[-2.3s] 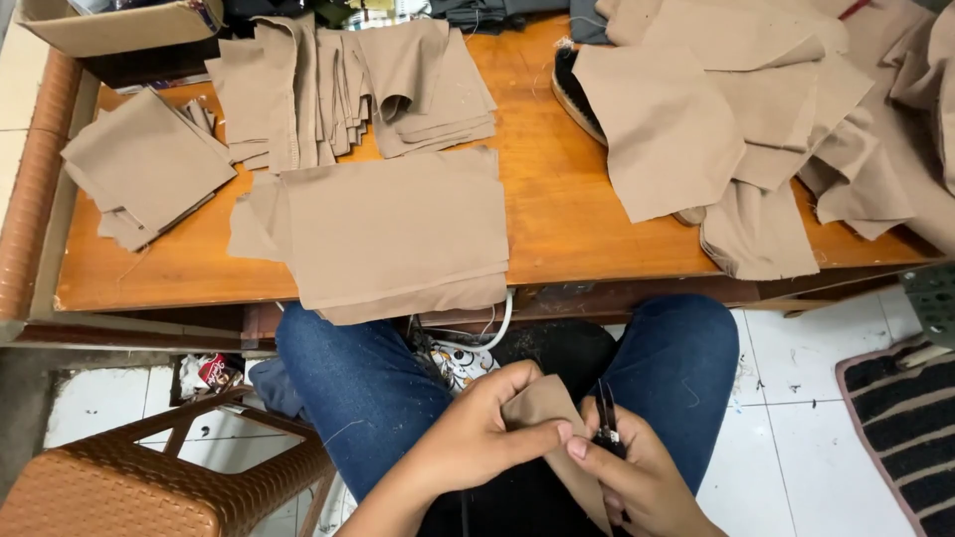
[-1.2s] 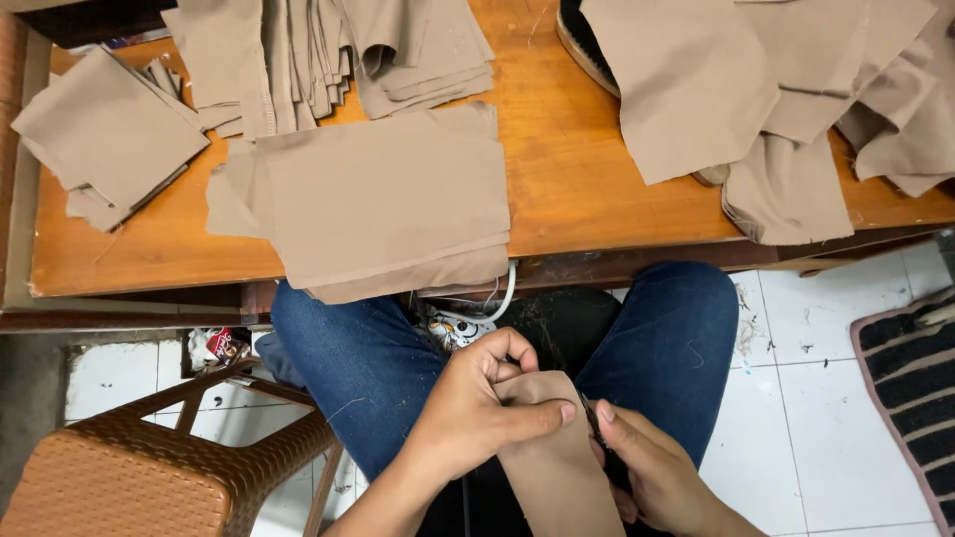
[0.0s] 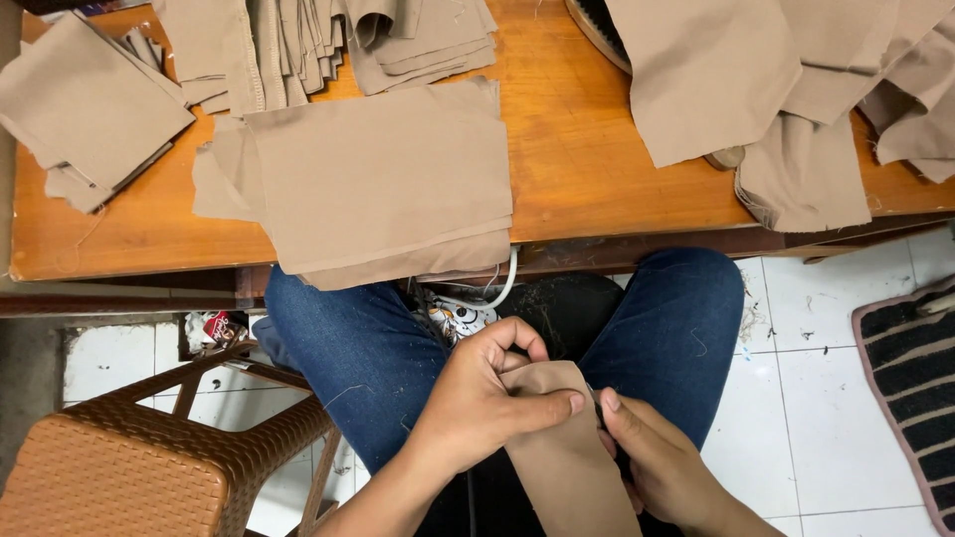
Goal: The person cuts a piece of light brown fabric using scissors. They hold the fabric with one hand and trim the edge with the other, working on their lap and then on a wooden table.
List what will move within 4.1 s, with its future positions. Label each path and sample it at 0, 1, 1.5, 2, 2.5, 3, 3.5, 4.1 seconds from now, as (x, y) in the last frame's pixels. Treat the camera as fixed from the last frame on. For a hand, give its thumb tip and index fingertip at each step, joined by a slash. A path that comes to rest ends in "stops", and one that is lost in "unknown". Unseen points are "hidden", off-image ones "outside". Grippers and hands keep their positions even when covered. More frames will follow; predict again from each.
left hand: (581, 397)/(537, 376) (580, 393)/(537, 374) (581, 393)/(539, 373) (579, 393)/(540, 373) (579, 394)/(538, 375) (563, 366)/(564, 387) (573, 385)/(574, 383) (574, 382)/(573, 394)

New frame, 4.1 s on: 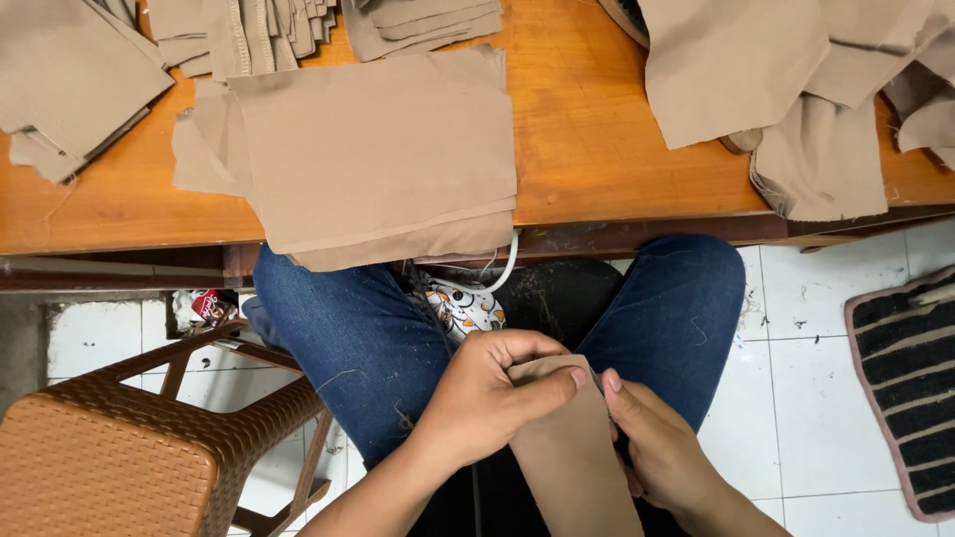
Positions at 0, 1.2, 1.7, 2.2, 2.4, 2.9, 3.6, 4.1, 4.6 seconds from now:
small black scissors (thread snips): (610, 413) (608, 408) (609, 405) (604, 394) (602, 391) (602, 387) stops
right hand: (610, 370)/(609, 433) (604, 370)/(595, 432) (612, 369)/(597, 416) (606, 366)/(576, 424) (604, 367)/(567, 422) (601, 366)/(593, 427) (606, 358)/(567, 417) (605, 359)/(584, 419) (603, 360)/(585, 422)

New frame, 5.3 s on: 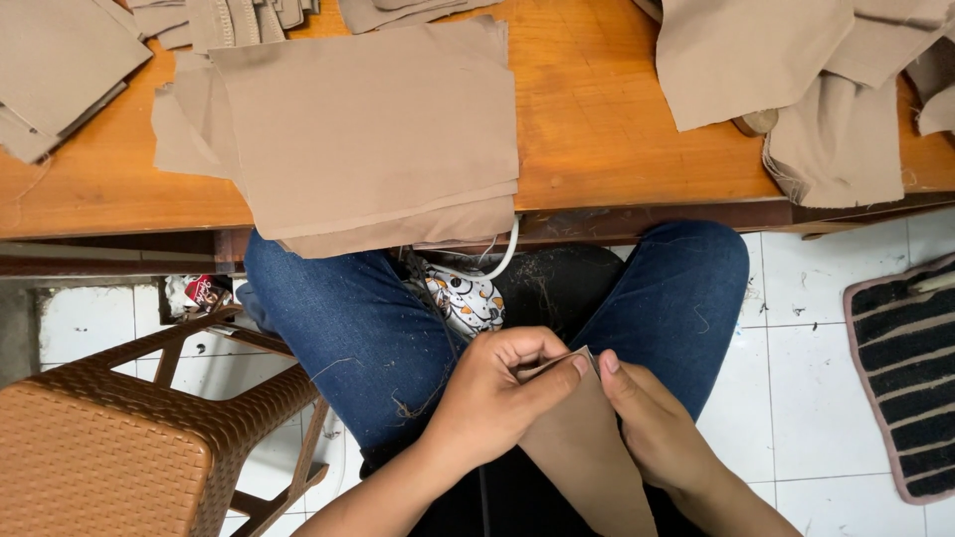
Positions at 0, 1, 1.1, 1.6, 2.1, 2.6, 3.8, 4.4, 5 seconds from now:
light brown fabric piece: (582, 445) (581, 443) (581, 443) (582, 442) (581, 441) (580, 441) (583, 440) (586, 404) (477, 37)
small black scissors (thread snips): (600, 373) (601, 374) (601, 374) (599, 372) hidden hidden (595, 359) (611, 355) (603, 4)
left hand: (584, 360)/(571, 388) (584, 361)/(569, 389) (586, 361)/(571, 390) (584, 359)/(569, 388) (581, 359)/(567, 387) (582, 363)/(577, 376) (584, 358)/(577, 376) (572, 329)/(567, 347) outside
right hand: (605, 351)/(588, 417) (606, 350)/(594, 413) (604, 349)/(592, 412) (605, 350)/(590, 414) (604, 351)/(589, 415) (601, 352)/(571, 410) (603, 343)/(587, 408) (620, 324)/(589, 348) (551, 17)/(562, 36)

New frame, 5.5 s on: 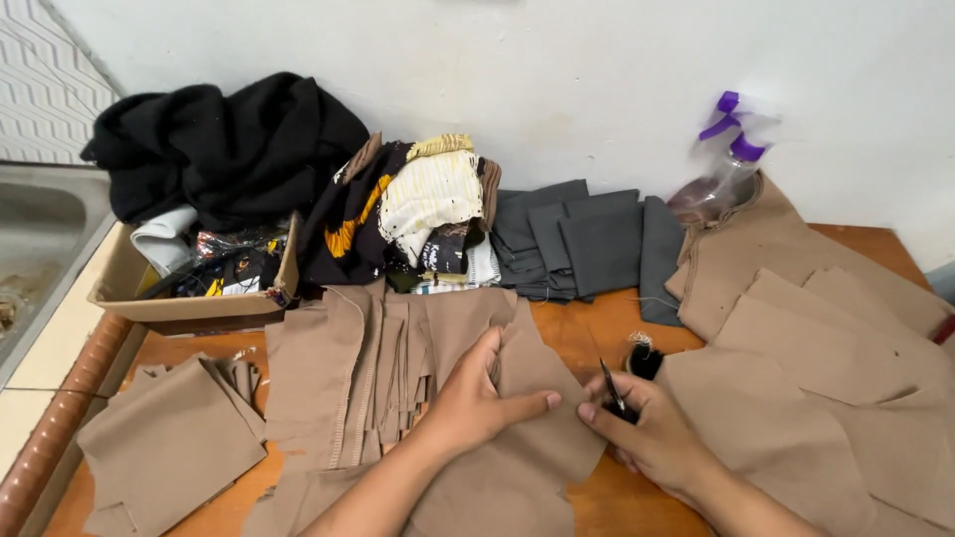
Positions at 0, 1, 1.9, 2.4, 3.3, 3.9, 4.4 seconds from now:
light brown fabric piece: (525, 425) (527, 445) (524, 445) (519, 440) stops
small black scissors (thread snips): (616, 400) (629, 409) (627, 409) (616, 438) (606, 452) stops
left hand: (558, 393)/(541, 345) (540, 359)/(508, 385) (566, 404)/(551, 410) (566, 405)/(561, 368) (560, 398)/(544, 358) (561, 398)/(531, 380) (560, 397)/(540, 369)
right hand: (577, 404)/(587, 410) (588, 418)/(607, 429) (586, 416)/(597, 425) (608, 393)/(588, 452) (592, 403)/(604, 458) stops

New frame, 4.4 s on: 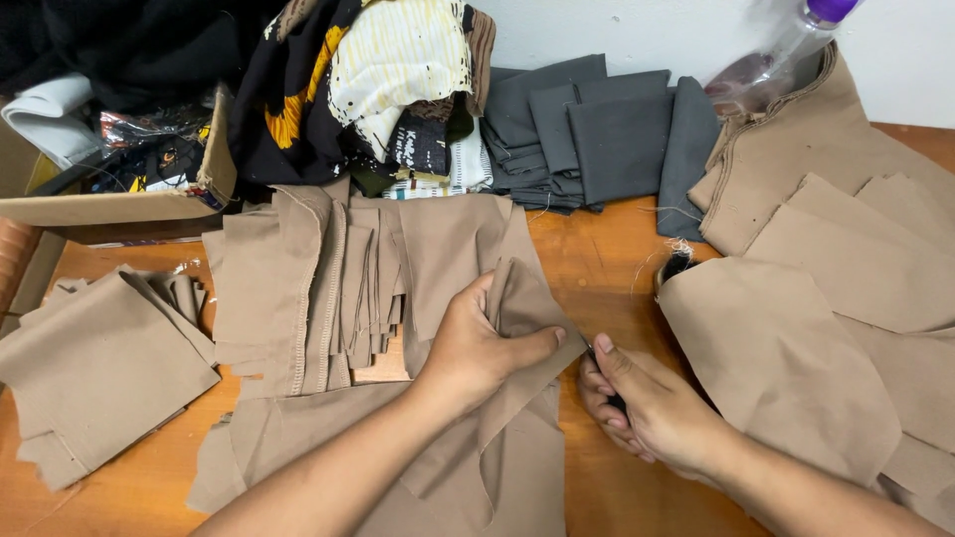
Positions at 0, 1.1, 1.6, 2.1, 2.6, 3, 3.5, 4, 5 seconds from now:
left hand: (564, 329)/(540, 296) (567, 335)/(529, 314) (563, 330)/(550, 305) (563, 330)/(530, 314) (563, 331)/(530, 310) (563, 333)/(530, 307) (564, 333)/(535, 302) (564, 334)/(517, 314) (573, 343)/(547, 317)

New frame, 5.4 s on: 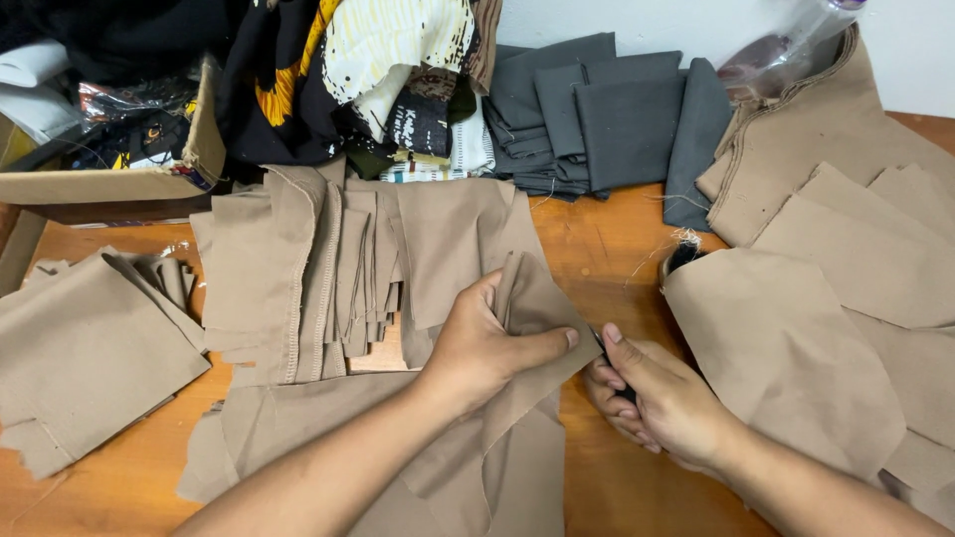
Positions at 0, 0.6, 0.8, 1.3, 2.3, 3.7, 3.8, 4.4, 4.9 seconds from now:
left hand: (577, 336)/(550, 297) (578, 334)/(554, 301) (576, 334)/(554, 286) (576, 338)/(546, 264) (580, 333)/(559, 291) (584, 339)/(564, 299) stops

